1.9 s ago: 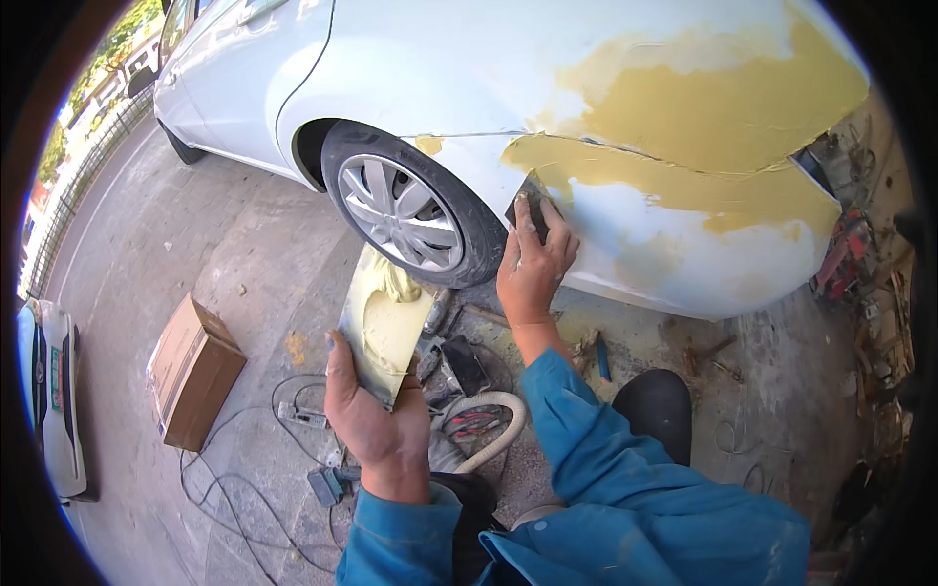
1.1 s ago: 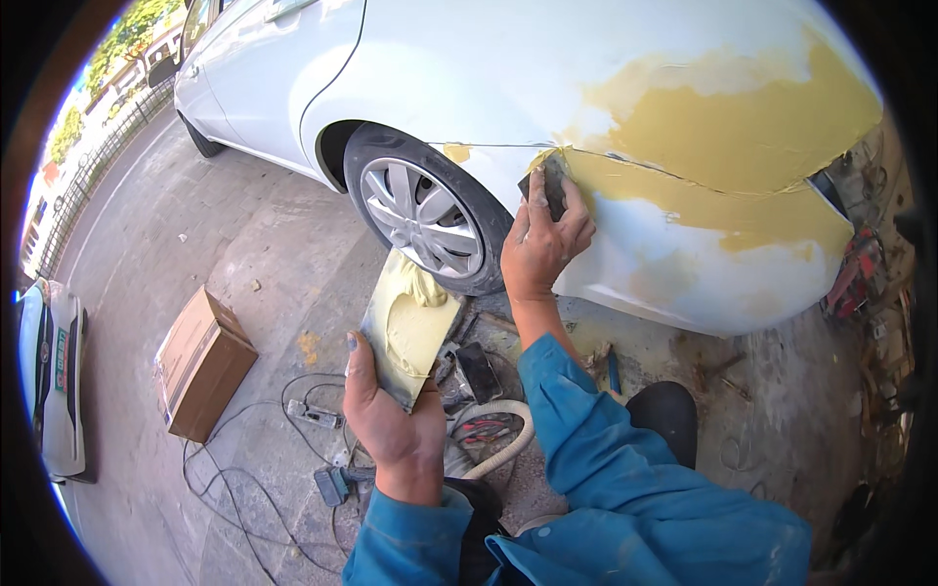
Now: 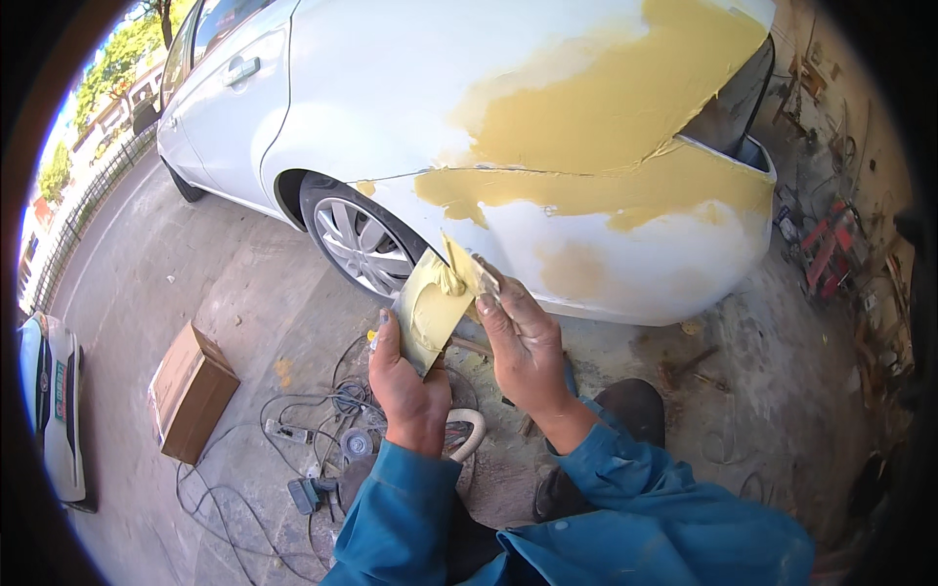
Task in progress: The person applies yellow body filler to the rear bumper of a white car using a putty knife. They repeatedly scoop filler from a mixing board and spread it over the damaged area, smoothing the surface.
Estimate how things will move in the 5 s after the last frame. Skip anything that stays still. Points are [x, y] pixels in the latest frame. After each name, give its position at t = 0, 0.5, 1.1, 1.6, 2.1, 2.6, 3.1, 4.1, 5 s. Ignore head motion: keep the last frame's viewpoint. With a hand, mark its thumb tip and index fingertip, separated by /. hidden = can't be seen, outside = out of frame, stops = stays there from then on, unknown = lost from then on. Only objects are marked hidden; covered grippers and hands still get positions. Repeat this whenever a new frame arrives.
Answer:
mixing board with yellow filler: [432, 309] [468, 302] [443, 301] [433, 303] [435, 302] [432, 303] [430, 303] [423, 301] [402, 303]
flat metal putty knife: [471, 268] [575, 298] [654, 235] [662, 191] [653, 188] [639, 201] [614, 214] [555, 213] [506, 201]
left hand: [380, 315]/[402, 296] [422, 301]/[444, 283] [396, 303]/[417, 289] [386, 302]/[407, 287] [387, 301]/[408, 286] [385, 304]/[407, 287] [382, 305]/[405, 289] [371, 308]/[391, 291] [355, 309]/[375, 293]
right hand: [482, 301]/[473, 265] [585, 304]/[578, 286] [681, 233]/[673, 224] [686, 184]/[687, 184] [673, 182]/[680, 185] [656, 194]/[670, 204] [634, 207]/[642, 213] [581, 207]/[567, 203] [527, 204]/[519, 198]

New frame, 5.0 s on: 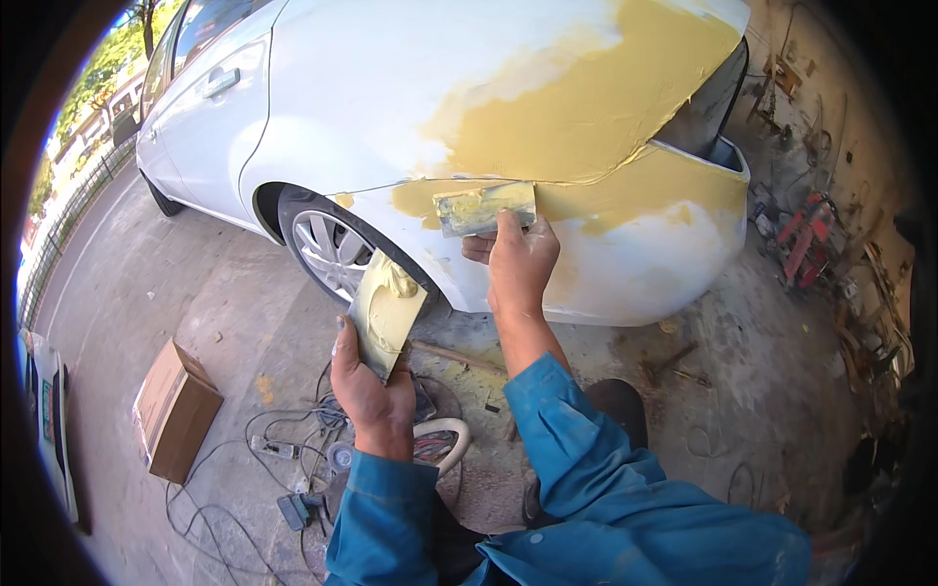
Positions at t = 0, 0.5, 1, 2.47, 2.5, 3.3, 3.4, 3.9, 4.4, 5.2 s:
mixing board with yellow filler: [385, 312] [366, 313] [418, 314] [410, 312] [409, 311] [408, 311] [409, 313] [406, 313] [409, 310] [400, 309]
flat metal putty knife: [485, 209] [428, 225] [466, 295] [677, 189] [672, 191] [628, 214] [629, 201] [633, 223] [615, 219] [591, 229]
left hand: [339, 319]/[359, 303] [320, 322]/[338, 306] [369, 318]/[392, 298] [364, 317]/[386, 298] [363, 317]/[385, 298] [360, 319]/[381, 297] [361, 318]/[381, 297] [358, 317]/[379, 299] [357, 317]/[376, 299] [351, 318]/[371, 299]
right hand: [506, 212]/[499, 206] [449, 216]/[442, 214] [477, 315]/[473, 294] [673, 233]/[652, 215] [670, 237]/[649, 219] [621, 249]/[598, 227] [618, 236]/[597, 214] [631, 255]/[602, 235] [603, 244]/[581, 221] [583, 253]/[556, 232]

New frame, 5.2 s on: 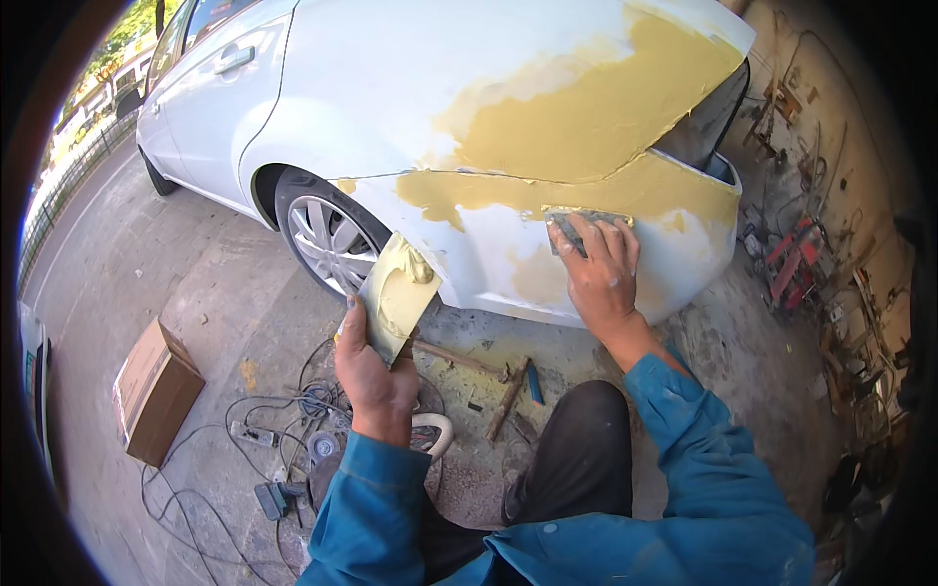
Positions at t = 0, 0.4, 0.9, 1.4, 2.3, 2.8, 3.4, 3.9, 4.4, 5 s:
flat metal putty knife: [588, 230] [565, 207] [567, 215] [563, 241] [509, 305] [590, 209] [583, 244] [569, 213] [621, 236] [651, 236]
right hand: [579, 253]/[554, 230] [548, 234]/[527, 208] [550, 242]/[531, 217] [550, 263]/[530, 242] [516, 344]/[489, 328] [577, 236]/[555, 210] [568, 266]/[549, 244] [546, 238]/[528, 217] [608, 267]/[587, 242] [645, 267]/[620, 247]

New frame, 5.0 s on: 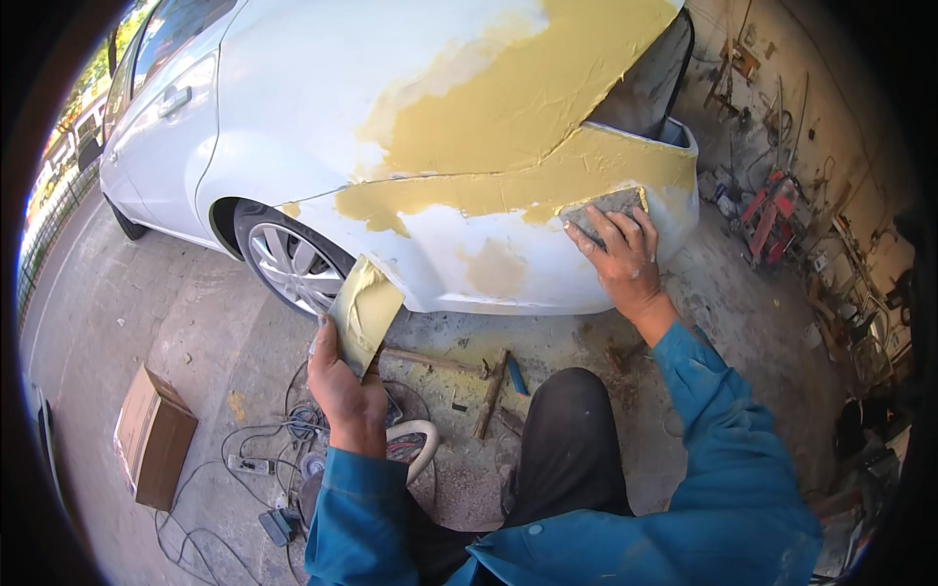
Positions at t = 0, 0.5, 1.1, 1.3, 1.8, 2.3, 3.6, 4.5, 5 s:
flat metal putty knife: [604, 214] [586, 189] [563, 203] [555, 220] [625, 152] [606, 240] [629, 158] [602, 181] [617, 165]
right hand: [603, 246]/[572, 230] [575, 217]/[548, 197] [558, 232]/[527, 211] [549, 250]/[522, 229] [620, 191]/[587, 164] [597, 264]/[574, 245] [613, 187]/[595, 155] [575, 204]/[563, 174] [602, 186]/[589, 156]

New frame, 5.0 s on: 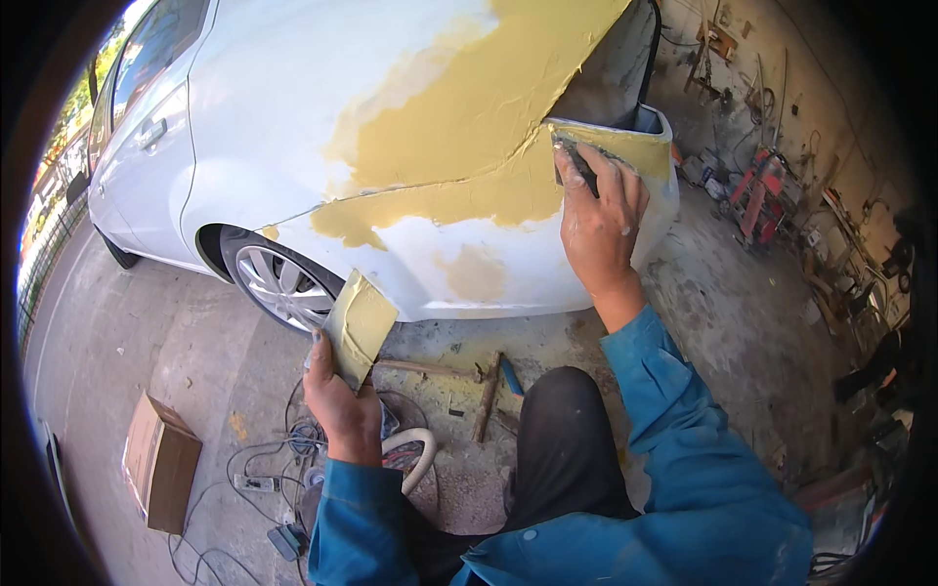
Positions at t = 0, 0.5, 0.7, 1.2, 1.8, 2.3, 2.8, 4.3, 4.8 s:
mixing board with yellow filler: [359, 325] [361, 326] [360, 326] [378, 330] [352, 327] [327, 329] [326, 329] [308, 388] [229, 431]
flat metal putty knife: [586, 158] [539, 208] [495, 239] [426, 322] [404, 346] [427, 194] [439, 215] [418, 385] [415, 363]
left hand: [312, 338]/[328, 319] [317, 334]/[334, 319] [315, 337]/[333, 321] [331, 336]/[352, 316] [306, 343]/[328, 328] [286, 346]/[301, 326] [284, 346]/[299, 326] [264, 397]/[287, 376] [165, 424]/[208, 412]
right hand: [573, 182]/[556, 153] [515, 231]/[501, 211] [492, 263]/[473, 238] [430, 339]/[410, 309] [435, 363]/[401, 353] [419, 226]/[390, 212] [430, 249]/[407, 233] [422, 360]/[403, 364] [433, 327]/[412, 332]

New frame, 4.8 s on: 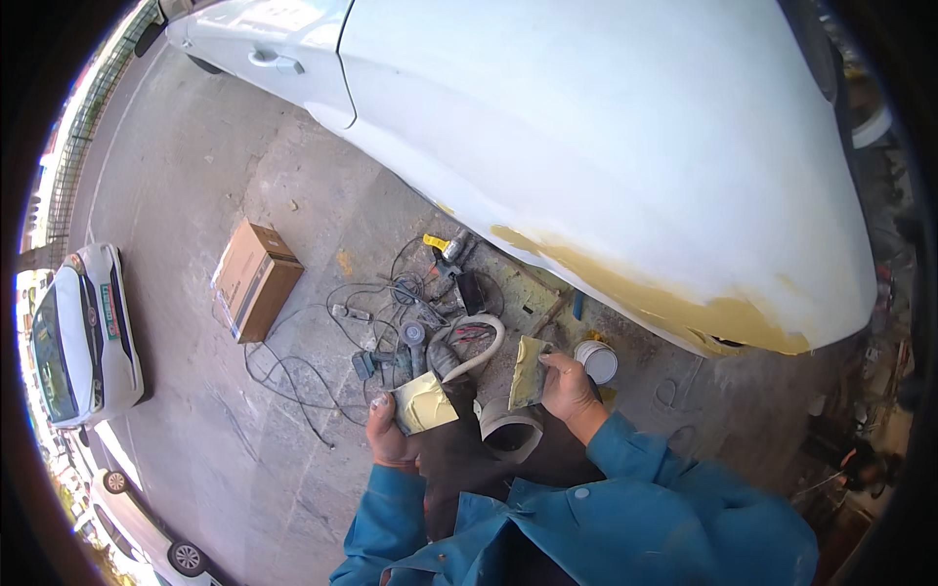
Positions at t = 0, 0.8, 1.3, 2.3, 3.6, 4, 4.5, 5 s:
mixing board with yellow filler: [424, 403] [858, 321] [853, 266] hidden hidden hidden hidden hidden
flat metal putty knife: [528, 372] [563, 367] [546, 363] [519, 229] [541, 264] [565, 246] [567, 279] [552, 268]
left hand: [378, 398]/[403, 382] [910, 300]/[831, 282] [893, 218]/[889, 251] unknown
right hand: [546, 356]/[533, 347] [585, 366]/[579, 353] [559, 379]/[561, 367] [520, 242]/[520, 234] [540, 259]/[550, 258] [553, 242]/[562, 247] [564, 284]/[564, 279] [549, 269]/[552, 265]

